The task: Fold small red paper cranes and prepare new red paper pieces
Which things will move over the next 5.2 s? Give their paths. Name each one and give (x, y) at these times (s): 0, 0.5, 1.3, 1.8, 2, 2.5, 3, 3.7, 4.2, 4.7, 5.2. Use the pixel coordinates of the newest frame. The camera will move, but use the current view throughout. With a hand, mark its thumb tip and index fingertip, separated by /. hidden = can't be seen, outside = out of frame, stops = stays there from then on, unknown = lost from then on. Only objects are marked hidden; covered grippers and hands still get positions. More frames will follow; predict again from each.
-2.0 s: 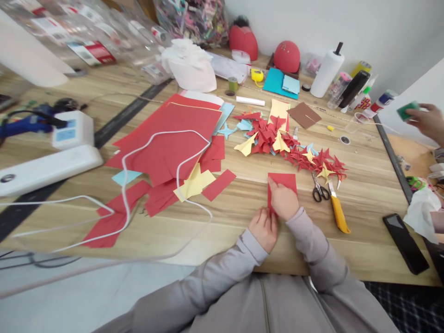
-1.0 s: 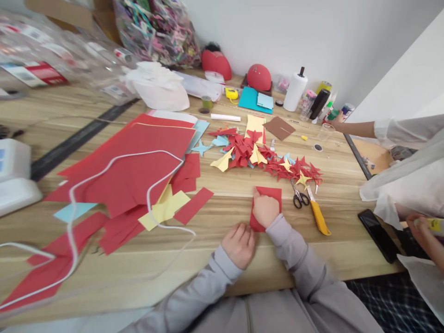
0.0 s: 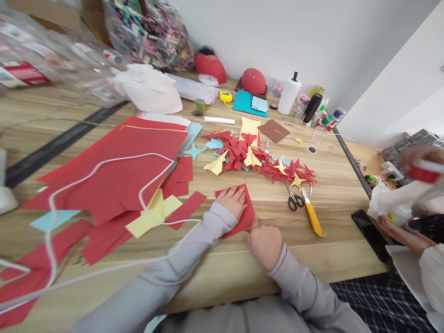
yellow utility knife: (313, 216) (313, 216) (313, 216) (313, 216) (313, 216) (313, 216) (313, 216) (311, 213) (314, 222) (281, 241) (277, 244)
left hand: (245, 203)/(246, 195) (253, 206)/(252, 194) (243, 197)/(250, 188) (242, 195)/(244, 190) (242, 195)/(244, 189) (243, 195)/(245, 192) (246, 201)/(245, 194) (238, 224)/(242, 198) (240, 231)/(249, 206) (245, 223)/(246, 211) (247, 223)/(244, 213)
right hand: (248, 233)/(256, 217) (257, 229)/(255, 220) (255, 218)/(253, 207) (251, 195)/(249, 189) (249, 190)/(248, 185) (264, 228)/(256, 213) (285, 215)/(284, 211) (303, 208)/(304, 201) (314, 229)/(314, 214) (286, 247)/(278, 236) (281, 250)/(274, 238)

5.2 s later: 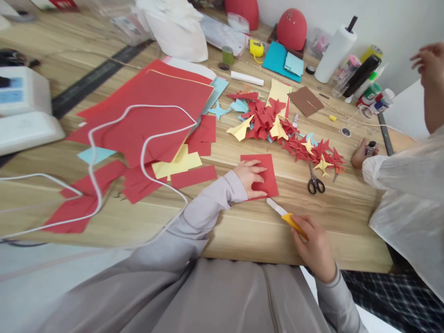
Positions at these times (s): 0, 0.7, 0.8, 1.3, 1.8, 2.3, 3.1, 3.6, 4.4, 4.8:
yellow utility knife: (292, 222) (288, 217) (287, 215) (285, 214) (286, 214) (290, 211) (293, 209) (294, 206) (293, 199) (291, 193)
left hand: (264, 195)/(263, 185) (276, 182)/(274, 162) (276, 182)/(272, 161) unknown
right hand: (296, 229)/(290, 216) (289, 224)/(288, 212) (287, 223)/(287, 210) (285, 219)/(285, 208) (284, 216)/(284, 205) (289, 214)/(287, 204) (294, 212)/(289, 202) (295, 210)/(291, 200) (293, 202)/(290, 192) (291, 196)/(288, 188)

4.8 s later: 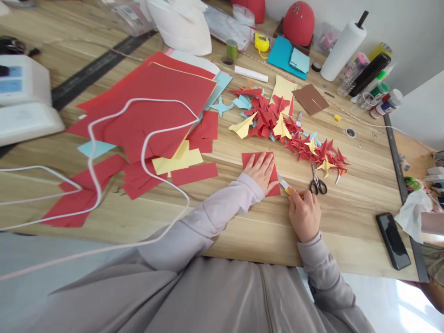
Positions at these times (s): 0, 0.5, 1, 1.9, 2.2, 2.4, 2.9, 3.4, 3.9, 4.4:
yellow utility knife: (293, 194) (291, 187) (289, 179) (325, 195) (322, 192) (332, 196) (340, 201) (341, 208) stops
right hand: (293, 197)/(290, 188) (289, 187)/(288, 178) (287, 178)/(285, 170) (325, 198)/(324, 189) (324, 195)/(323, 185) (334, 200)/(334, 191) (337, 200)/(346, 193) (267, 186)/(281, 183) (271, 189)/(277, 185) (271, 186)/(283, 172)

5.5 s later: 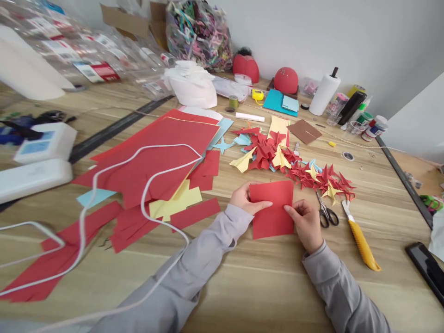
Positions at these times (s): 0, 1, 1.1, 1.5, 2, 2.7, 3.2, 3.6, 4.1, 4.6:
red paper square: (272, 209) (258, 189) (249, 185) (269, 206) (300, 182) (283, 203) (278, 207) stops
red paper square: hidden (282, 206) (275, 213) (247, 258) (239, 237) (205, 206) stops
left hand: (274, 202)/(262, 186) (242, 178)/(237, 179) (231, 172)/(227, 177) (257, 185)/(251, 187) (276, 272)/(270, 230) (245, 232)/(259, 213) (267, 200)/(268, 202) (266, 205)/(268, 206) (264, 215)/(265, 216) (262, 204)/(260, 190)
right hand: (285, 206)/(291, 209) (299, 199)/(296, 211) (292, 201)/(288, 211) (282, 216)/(284, 196) (305, 201)/(304, 194) (292, 216)/(289, 208) (297, 214)/(292, 203) (295, 216)/(288, 214) (294, 219)/(289, 214) (300, 207)/(304, 198)

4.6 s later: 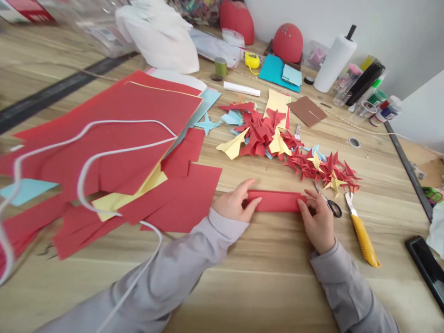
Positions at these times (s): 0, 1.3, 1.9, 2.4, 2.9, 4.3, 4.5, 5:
right hand: (300, 201)/(304, 191) (300, 208)/(300, 200) (300, 207)/(298, 204) (301, 208)/(299, 204) (301, 207)/(298, 204) (302, 207)/(298, 204) (302, 208)/(298, 206) (290, 218)/(287, 205)

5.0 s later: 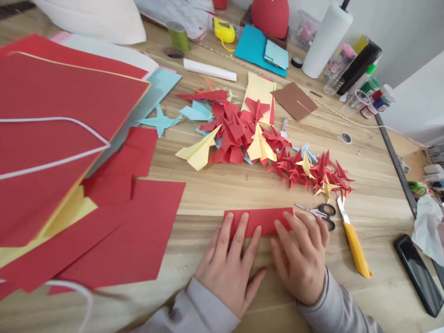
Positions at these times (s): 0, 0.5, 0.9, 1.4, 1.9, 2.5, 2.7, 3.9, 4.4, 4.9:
right hand: (278, 240)/(274, 224) (266, 248)/(264, 230) (268, 248)/(263, 230) (280, 248)/(270, 229) (283, 248)/(273, 230) (287, 247)/(274, 230) (286, 247)/(274, 230) (286, 246)/(273, 229) (285, 250)/(274, 229) (284, 251)/(275, 229)

